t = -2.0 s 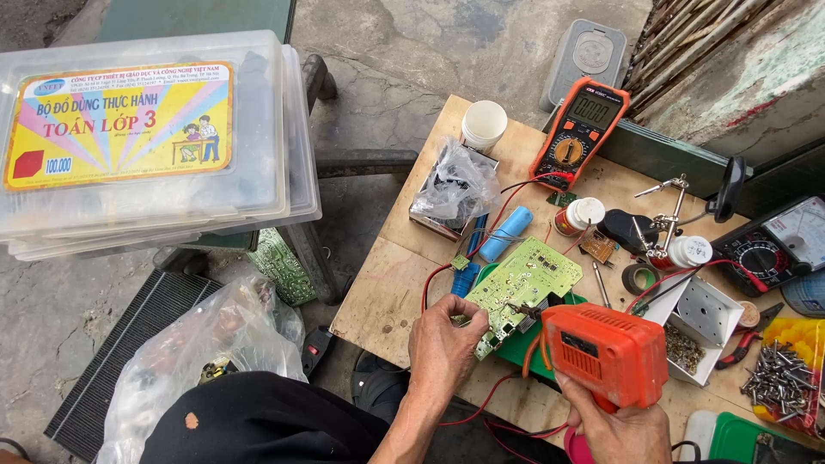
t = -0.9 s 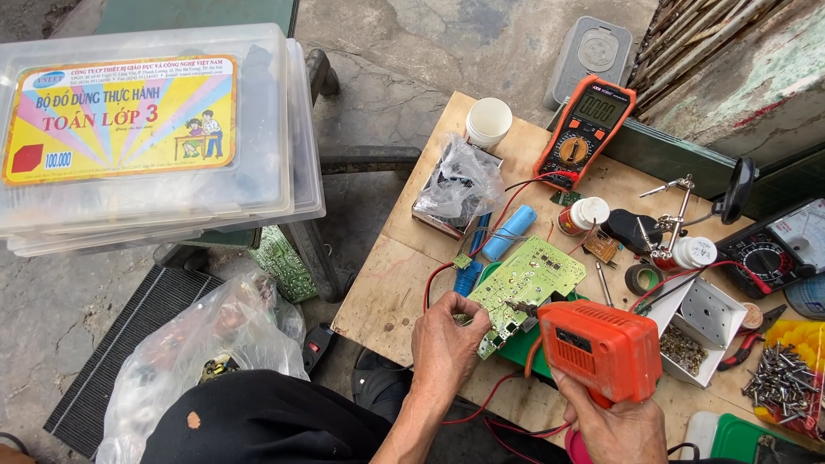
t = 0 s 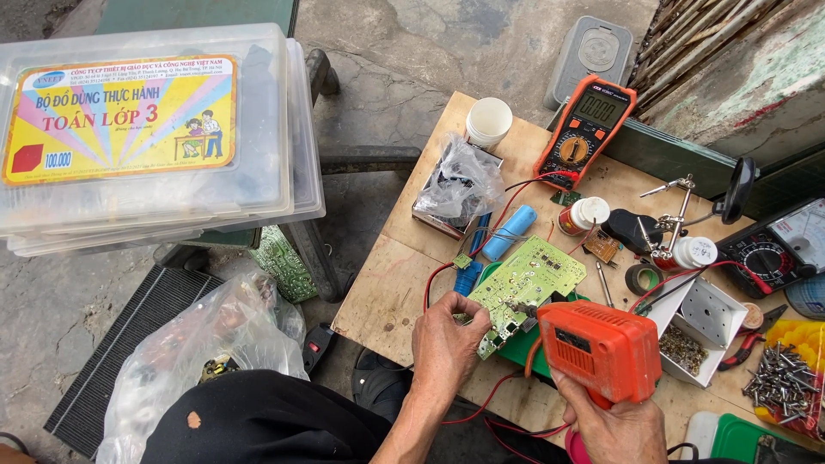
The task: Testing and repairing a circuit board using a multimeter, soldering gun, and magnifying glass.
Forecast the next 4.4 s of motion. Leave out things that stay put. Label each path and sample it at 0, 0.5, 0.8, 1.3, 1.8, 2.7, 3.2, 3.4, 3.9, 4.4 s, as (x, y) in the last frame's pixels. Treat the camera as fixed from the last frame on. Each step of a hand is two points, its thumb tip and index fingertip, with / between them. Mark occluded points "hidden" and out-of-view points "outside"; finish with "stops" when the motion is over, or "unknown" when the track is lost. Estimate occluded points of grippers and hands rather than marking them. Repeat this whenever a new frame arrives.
orange soldering gun: (599, 349) (605, 353) (626, 352) (617, 350) (605, 353) (600, 349) (598, 349) (605, 351) (629, 351) (614, 349)
left hand: (482, 317)/(478, 323) (481, 315)/(477, 323) (481, 313)/(478, 321) (484, 312)/(480, 322) (484, 315)/(479, 323) (486, 315)/(481, 323) (485, 314)/(481, 322) (484, 313)/(483, 322) (486, 309)/(484, 318) (491, 303)/(486, 312)
right hand: (562, 376)/(563, 387) (564, 378)/(567, 378) (577, 367)/(577, 380) (574, 372)/(576, 362) (565, 379)/(565, 390) (561, 375)/(562, 388) (560, 375)/(561, 383) (564, 376)/(569, 368) (583, 369)/(589, 356) (573, 374)/(572, 381)

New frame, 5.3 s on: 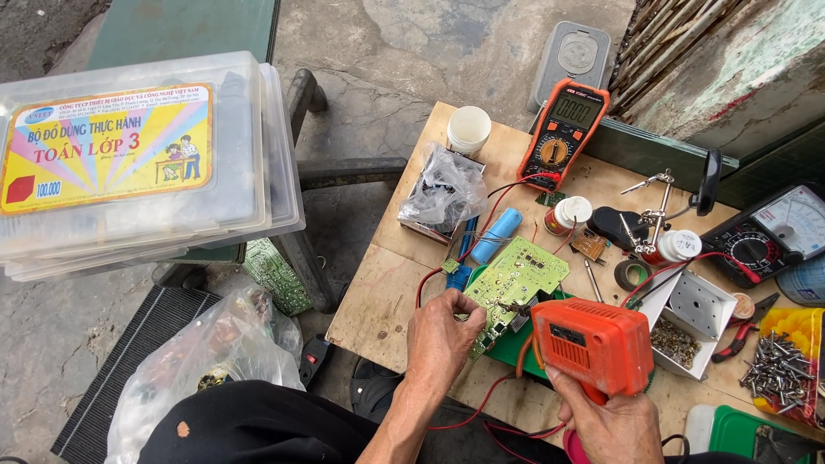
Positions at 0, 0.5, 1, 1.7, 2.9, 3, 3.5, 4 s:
right hand: (556, 373)/(556, 398) (556, 374)/(556, 394) (561, 366)/(561, 379) (557, 364)/(557, 376) (555, 364)/(555, 380) (554, 363)/(555, 374) (554, 365)/(555, 380) (553, 364)/(555, 371)

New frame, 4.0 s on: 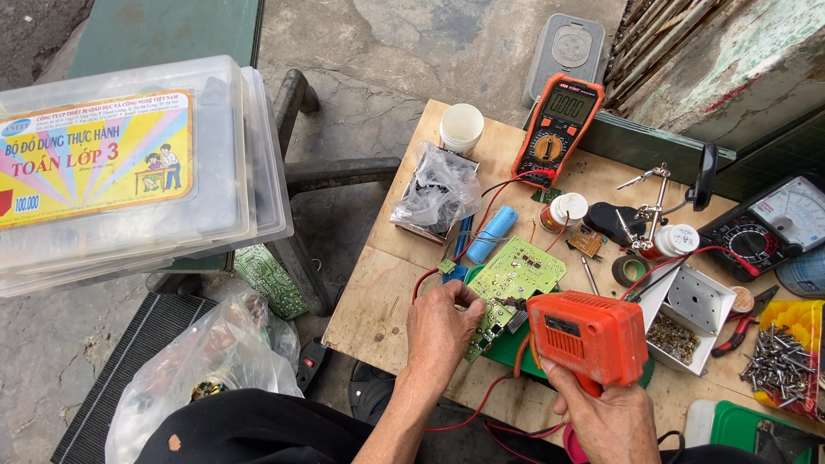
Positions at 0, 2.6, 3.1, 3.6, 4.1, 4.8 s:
orange soldering gun: (586, 338) (607, 351) (598, 364) (589, 359) stops
right hand: (550, 364)/(552, 370) (560, 365)/(582, 346) (552, 382)/(594, 353) (546, 375)/(557, 377) stops

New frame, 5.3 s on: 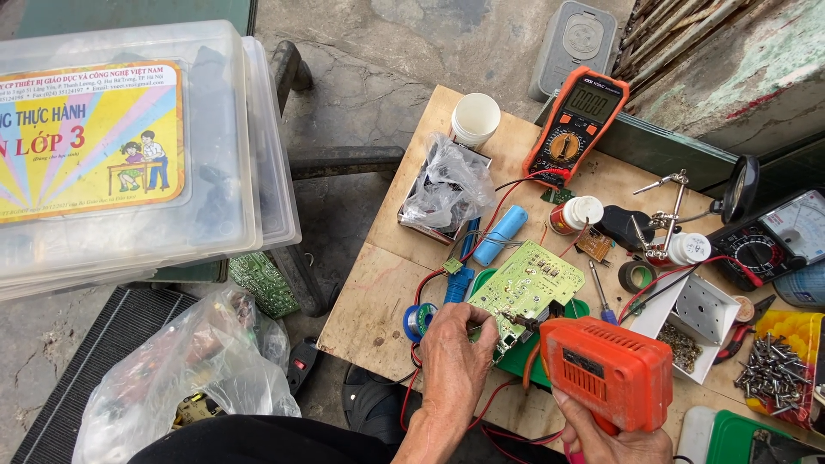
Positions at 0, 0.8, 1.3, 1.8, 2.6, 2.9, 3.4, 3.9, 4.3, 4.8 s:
orange soldering gun: (606, 372) (639, 378) (614, 365) (608, 361) (606, 360) (606, 360) (605, 359) (625, 368) (636, 378) (662, 388)
blue spool of solder wire: (418, 321) (416, 322) (414, 322) (419, 315) (421, 314) (420, 314) (421, 312) (418, 315) (423, 325) (430, 339)
left hand: (492, 322)/(487, 324) (450, 312)/(454, 308) (481, 316)/(483, 309) (490, 314)/(487, 310) (492, 313)/(489, 309) (495, 313)/(491, 310) (494, 312)/(492, 311) (486, 303)/(490, 303) (445, 302)/(452, 297) (430, 334)/(439, 317)
right hand: (561, 388)/(566, 400) (586, 394)/(585, 402) (573, 389)/(571, 391) (569, 383)/(569, 385) (565, 383)/(566, 388) (566, 384)/(565, 391) (565, 382)/(563, 395) (576, 387)/(577, 373) (589, 398)/(586, 396) (606, 404)/(599, 408)

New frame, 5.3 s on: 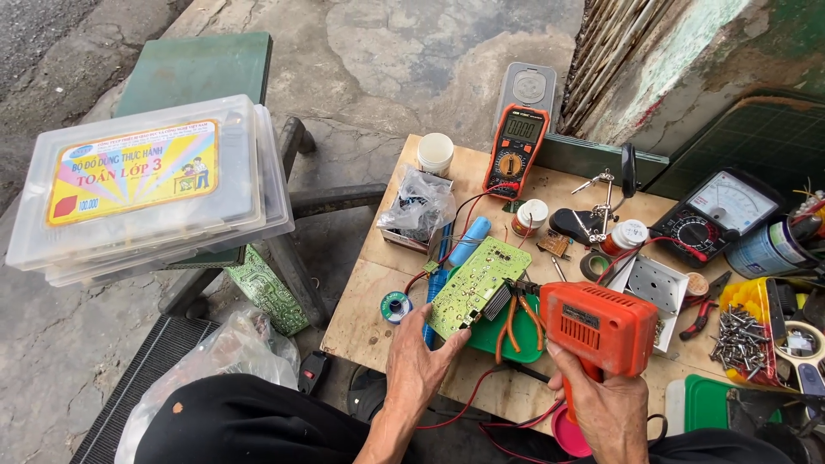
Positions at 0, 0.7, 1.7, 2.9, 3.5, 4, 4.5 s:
orange soldering gun: (598, 330) (595, 328) (597, 326) (577, 345) (574, 350) (569, 345) (564, 342)
blue spool of solder wire: (396, 307) (396, 307) (396, 307) hidden (418, 320) stops
left hand: (464, 333)/(428, 304) (471, 348)/(432, 300) (464, 330)/(432, 310) (441, 314)/(444, 300) (471, 315)/(471, 316) stops
right hand: (554, 346)/(553, 353) (554, 344)/(554, 342) (554, 343)/(556, 343) (541, 363)/(540, 364) (540, 371)/(542, 371) (535, 369)/(536, 372) (530, 364)/(530, 374)

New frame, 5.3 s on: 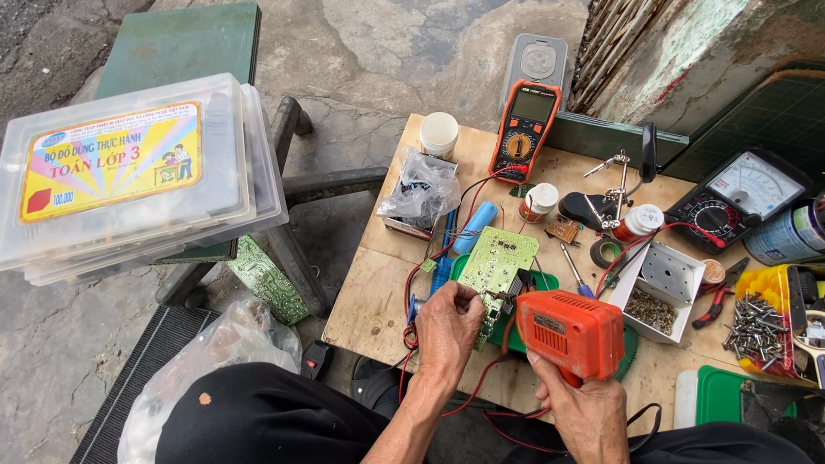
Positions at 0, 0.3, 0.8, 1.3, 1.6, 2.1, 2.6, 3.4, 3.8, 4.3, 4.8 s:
orange soldering gun: (570, 334) (571, 335) (570, 333) (572, 334) (572, 333) (571, 332) (626, 343) (806, 311) (691, 286) (688, 279) (737, 304)
left hand: (473, 301)/(475, 303) (472, 301)/(474, 302) (474, 299)/(472, 299) (474, 298)/(475, 301) (476, 298)/(476, 300) (476, 295)/(476, 297) (407, 276)/(405, 268) (375, 212)/(383, 171) (454, 255)/(447, 217) (502, 169)/(508, 160) (482, 323)/(457, 297)
right hand: (535, 356)/(537, 364) (534, 356)/(536, 374) (534, 356)/(535, 379) (536, 355)/(536, 374) (535, 352)/(535, 373) (535, 352)/(534, 369) (573, 348)/(573, 344) (768, 313)/(738, 306) (678, 288)/(655, 301) (681, 284)/(660, 300) (762, 243)/(746, 240)

